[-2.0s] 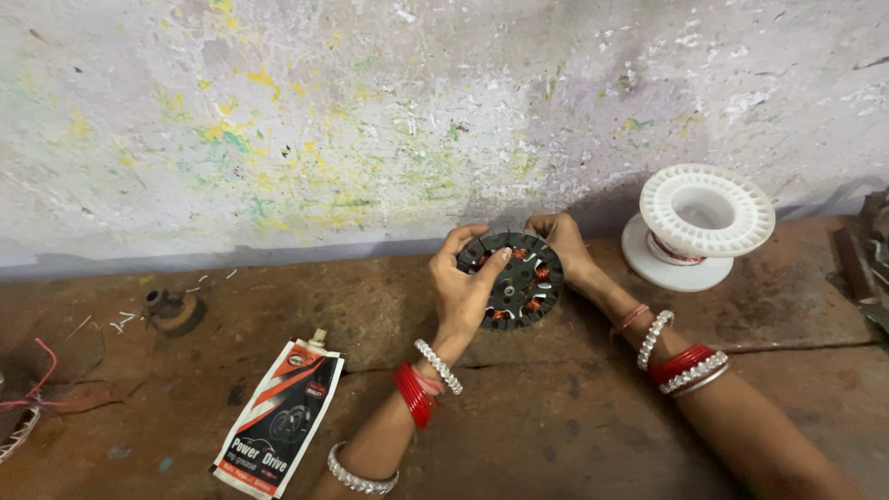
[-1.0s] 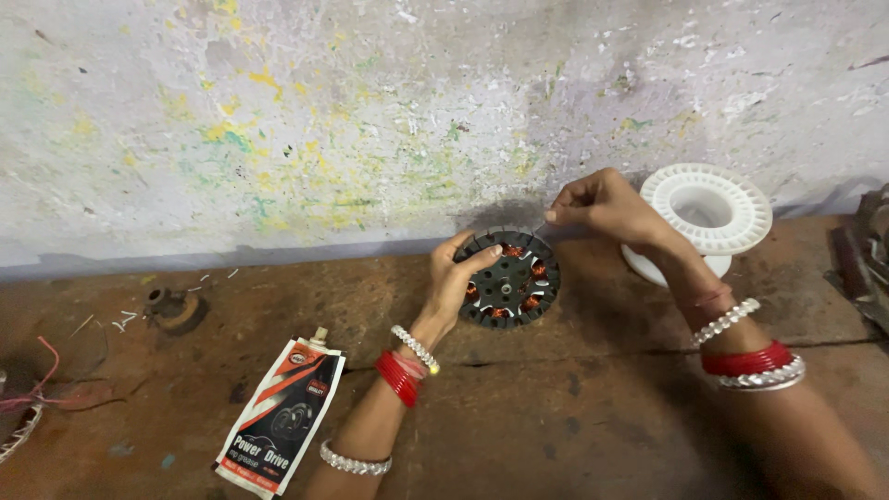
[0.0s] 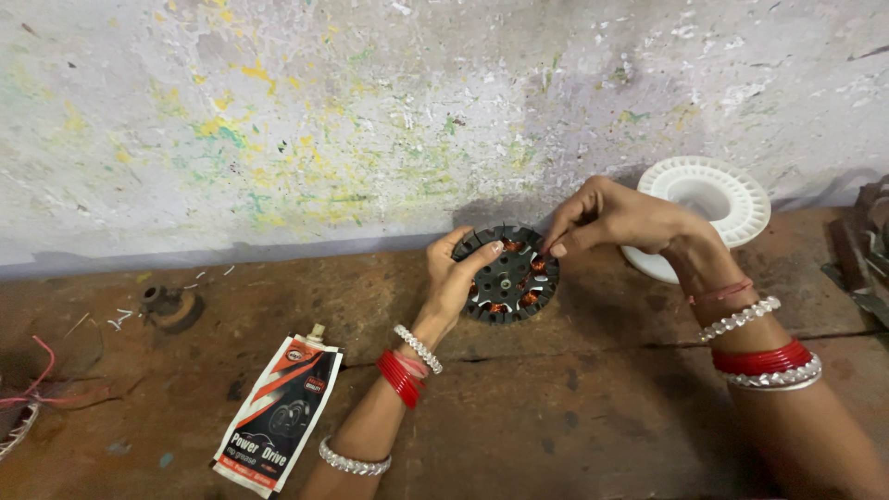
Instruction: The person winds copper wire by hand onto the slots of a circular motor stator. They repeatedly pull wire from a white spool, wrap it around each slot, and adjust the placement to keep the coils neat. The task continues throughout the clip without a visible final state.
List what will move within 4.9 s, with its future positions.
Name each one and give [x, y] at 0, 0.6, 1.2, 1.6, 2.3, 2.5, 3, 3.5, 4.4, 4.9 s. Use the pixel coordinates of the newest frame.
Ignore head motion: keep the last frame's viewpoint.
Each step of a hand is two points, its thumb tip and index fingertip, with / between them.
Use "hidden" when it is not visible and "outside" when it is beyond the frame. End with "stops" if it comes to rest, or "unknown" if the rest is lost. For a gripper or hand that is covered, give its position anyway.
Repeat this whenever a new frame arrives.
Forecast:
thin copper wire strand: [545, 253] [535, 287] [531, 234] [499, 215] [496, 223] [500, 225] [516, 222] [518, 223] [516, 224] [534, 227]
left hand: [496, 248]/[496, 243] [499, 247]/[493, 244] [519, 261]/[513, 255] [506, 254]/[499, 256] [503, 254]/[497, 256] [500, 253]/[496, 247] [483, 261]/[506, 239] [488, 261]/[504, 241] [502, 251]/[477, 212] [498, 253]/[496, 228]
right hand: [563, 259]/[551, 252] [547, 291]/[536, 283] [552, 230]/[539, 227] [509, 205]/[510, 202] [509, 216]/[513, 213] [510, 220]/[512, 222] [523, 227]/[519, 230] [520, 234]/[521, 235] [518, 243]/[526, 246] [547, 225]/[546, 219]

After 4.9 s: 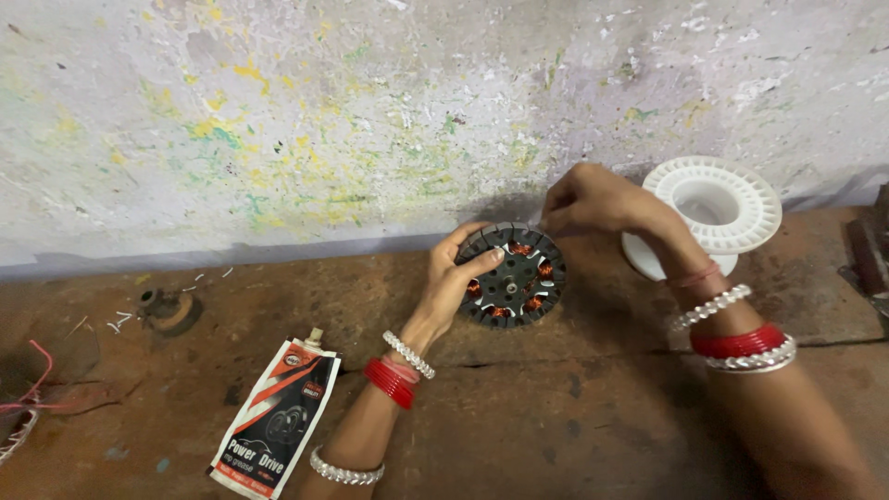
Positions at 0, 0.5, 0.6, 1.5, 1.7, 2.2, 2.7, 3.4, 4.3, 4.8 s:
white plastic wire spool: [700, 222] [700, 222] [700, 222] [700, 222] [700, 222] [668, 235] [695, 226] stops
thin copper wire strand: [538, 229] [548, 226] [549, 225] [546, 270] [542, 266] [571, 260] [573, 255] [568, 247] [501, 222] [501, 227]
left hand: [501, 257]/[499, 230] [499, 256]/[498, 244] [501, 256]/[500, 243] [499, 250]/[500, 241] [502, 250]/[508, 230] [530, 273]/[520, 268] [518, 273]/[507, 274] [507, 257]/[504, 264] [511, 257]/[505, 248] [513, 261]/[504, 252]
right hand: [551, 227]/[550, 221] [566, 224]/[555, 220] [568, 227]/[557, 222] [563, 270]/[546, 267] [555, 269]/[539, 264] [607, 186]/[656, 180] [640, 219]/[660, 147] [584, 215]/[565, 171] [507, 215]/[515, 210] [509, 220]/[517, 219]

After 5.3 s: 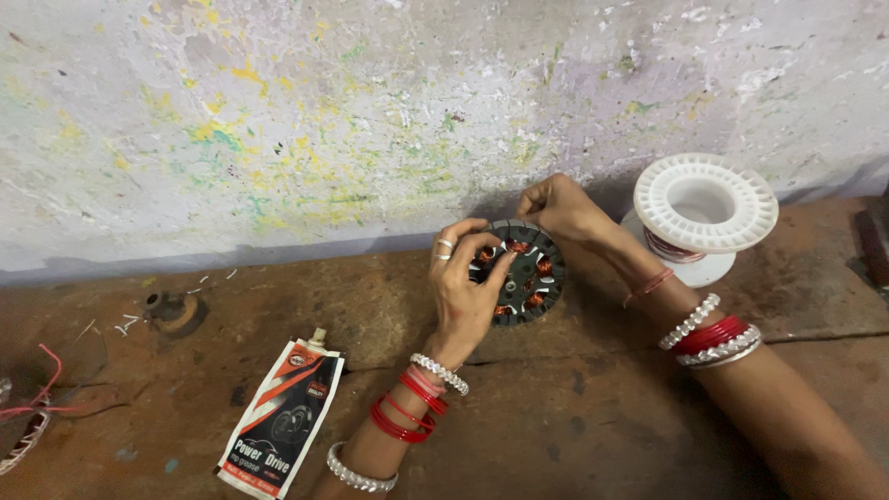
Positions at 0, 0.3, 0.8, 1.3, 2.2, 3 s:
thin copper wire strand: [517, 221] [521, 221] [526, 218] [525, 219] [545, 221] [554, 234]
right hand: [522, 226]/[522, 224] [519, 234]/[520, 233] [515, 236]/[529, 239] [516, 239]/[532, 241] [560, 218]/[560, 212] [570, 239]/[558, 234]

